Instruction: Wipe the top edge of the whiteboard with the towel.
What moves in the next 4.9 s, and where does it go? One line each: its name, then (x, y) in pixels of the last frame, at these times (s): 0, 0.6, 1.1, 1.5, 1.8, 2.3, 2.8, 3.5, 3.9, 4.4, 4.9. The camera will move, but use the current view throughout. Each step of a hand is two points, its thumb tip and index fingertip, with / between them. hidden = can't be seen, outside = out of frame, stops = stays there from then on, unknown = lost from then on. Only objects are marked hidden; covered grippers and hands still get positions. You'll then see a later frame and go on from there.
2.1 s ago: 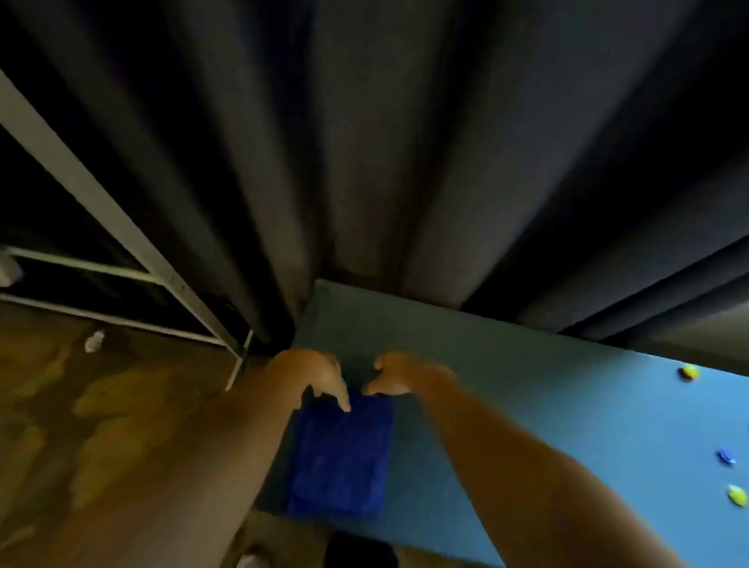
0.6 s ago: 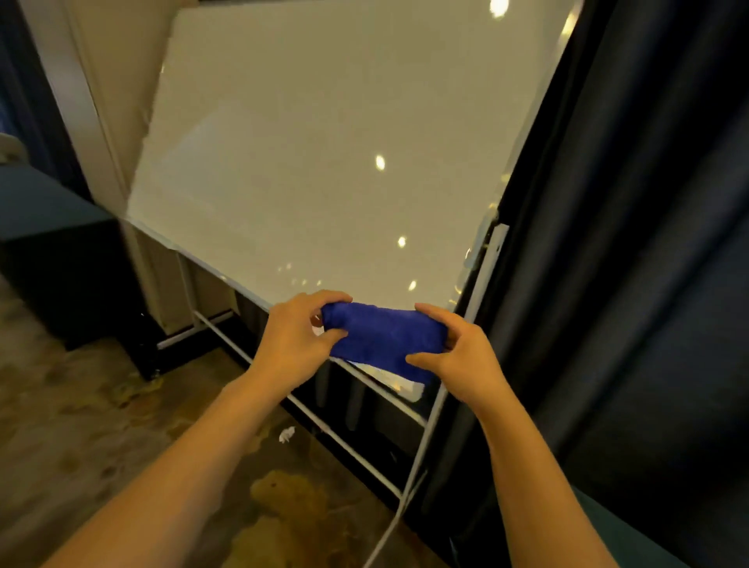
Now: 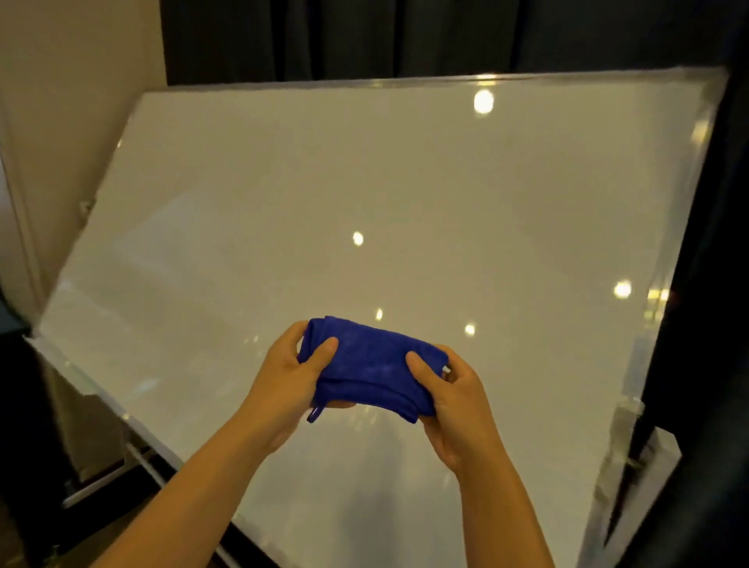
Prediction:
blue towel: (372, 368) (358, 115) (349, 78) (355, 80) (476, 84) (594, 83) (604, 77) (672, 87) (653, 220) (591, 345) (558, 513)
left hand: (334, 337)/(335, 326) (350, 110)/(347, 102) (345, 76)/(341, 64) (359, 117)/(345, 77) (353, 114)/(340, 80) (445, 129)/(416, 96) (475, 146)/(436, 110) (569, 194)/(568, 115) (608, 230)/(608, 152) (576, 322)/(644, 260) (554, 382)/(633, 328)
right hand: (409, 357)/(407, 348) (383, 107)/(386, 95) (336, 109)/(347, 68) (340, 100)/(354, 66) (455, 96)/(487, 66) (556, 98)/(589, 65) (562, 97)/(593, 60) (617, 102)/(687, 72) (619, 228)/(683, 217) (550, 335)/(613, 341) (527, 481)/(575, 513)

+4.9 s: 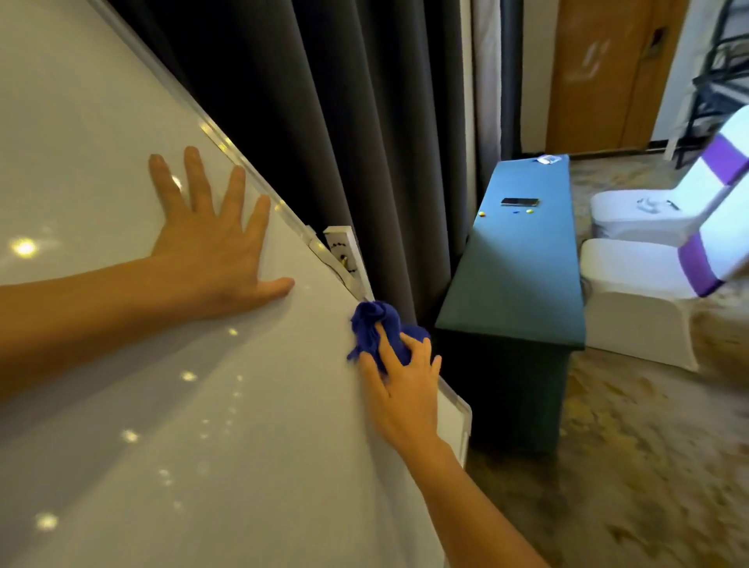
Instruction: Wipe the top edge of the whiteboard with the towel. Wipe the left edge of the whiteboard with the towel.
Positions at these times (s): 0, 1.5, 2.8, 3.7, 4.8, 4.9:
blue towel: (386, 336) (458, 394) (464, 477) (487, 523) (465, 525) (461, 513)
left hand: (298, 276)/(265, 183) (424, 442)/(425, 362) outside (504, 548)/outside (451, 545)/(432, 552) (446, 550)/(430, 567)
right hand: (365, 353)/(378, 327) (458, 404)/(458, 408) (435, 452)/(433, 473) (477, 498)/(451, 538) (469, 500)/(474, 561) (469, 512)/outside

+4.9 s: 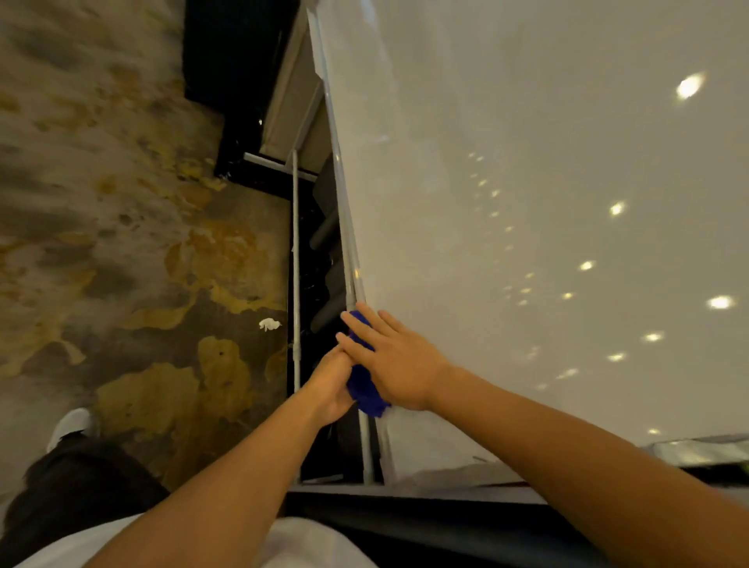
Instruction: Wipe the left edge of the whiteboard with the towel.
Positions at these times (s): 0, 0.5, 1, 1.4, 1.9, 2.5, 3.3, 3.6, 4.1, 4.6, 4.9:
blue towel: (366, 372) (354, 370) (376, 353) (373, 323) (352, 266) (340, 208) (342, 102) (340, 76) (335, 40) (329, 29) (326, 16)
left hand: (368, 342)/(375, 328) (366, 383)/(357, 352) (377, 370)/(369, 344) (419, 391)/(408, 395) (402, 360)/(393, 366) (371, 251)/(361, 249) (321, 138)/(352, 158) (314, 115)/(345, 145) (314, 79)/(335, 101) (310, 36)/(331, 51) (311, 9)/(326, 32)
right hand: (367, 366)/(340, 327) (368, 375)/(347, 342) (354, 365)/(347, 344) (361, 345)/(348, 312) (334, 292)/(326, 259) (326, 226)/(320, 220) (329, 119)/(324, 109) (330, 86)/(325, 79) (329, 43)/(321, 45) (324, 32)/(317, 32) (319, 23)/(314, 12)

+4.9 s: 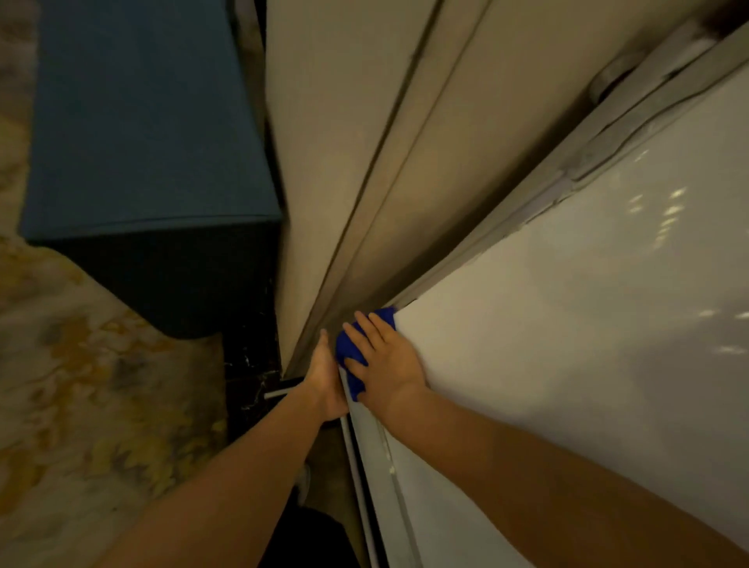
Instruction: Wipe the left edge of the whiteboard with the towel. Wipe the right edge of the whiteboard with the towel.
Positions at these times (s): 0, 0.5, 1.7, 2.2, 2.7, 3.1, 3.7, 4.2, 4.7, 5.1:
blue towel: (364, 348) (474, 289) outside hidden hidden hidden hidden hidden hidden hidden
left hand: (325, 331)/(367, 345) (378, 300)/(389, 321) outside outside unknown
right hand: (358, 390)/(336, 346) (441, 333)/(451, 270) outside unknown

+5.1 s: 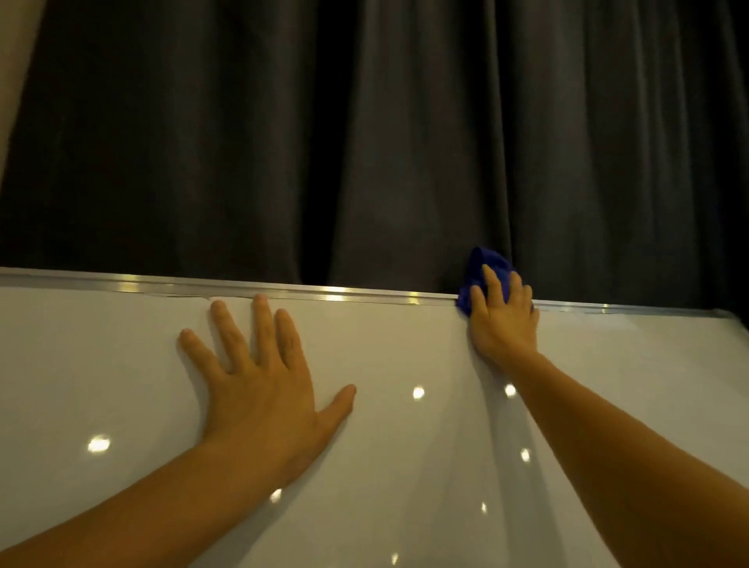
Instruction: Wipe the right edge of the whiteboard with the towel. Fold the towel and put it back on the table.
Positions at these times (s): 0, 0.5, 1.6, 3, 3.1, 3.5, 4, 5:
blue towel: (487, 279) (562, 295) (656, 297) outside outside outside outside hidden
left hand: (352, 379)/(278, 303) (506, 342)/(441, 293) (647, 368)/(581, 316) outside/(705, 353) outside/(715, 366) outside outside outside
right hand: (477, 289)/(489, 269) (565, 310)/(562, 280) (644, 316)/(643, 297) outside outside outside outside unknown

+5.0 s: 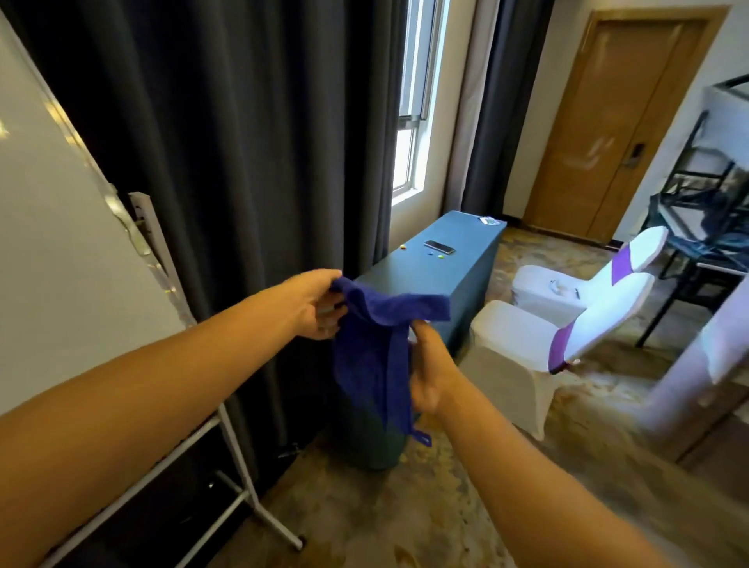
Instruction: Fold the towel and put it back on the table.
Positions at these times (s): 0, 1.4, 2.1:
blue towel: (380, 351) (403, 261) (392, 308)
left hand: (348, 273)/(350, 289) (386, 260)/(383, 246) (377, 316)/(367, 314)
right hand: (390, 310)/(361, 322) (416, 257)/(406, 246) (392, 290)/(391, 286)

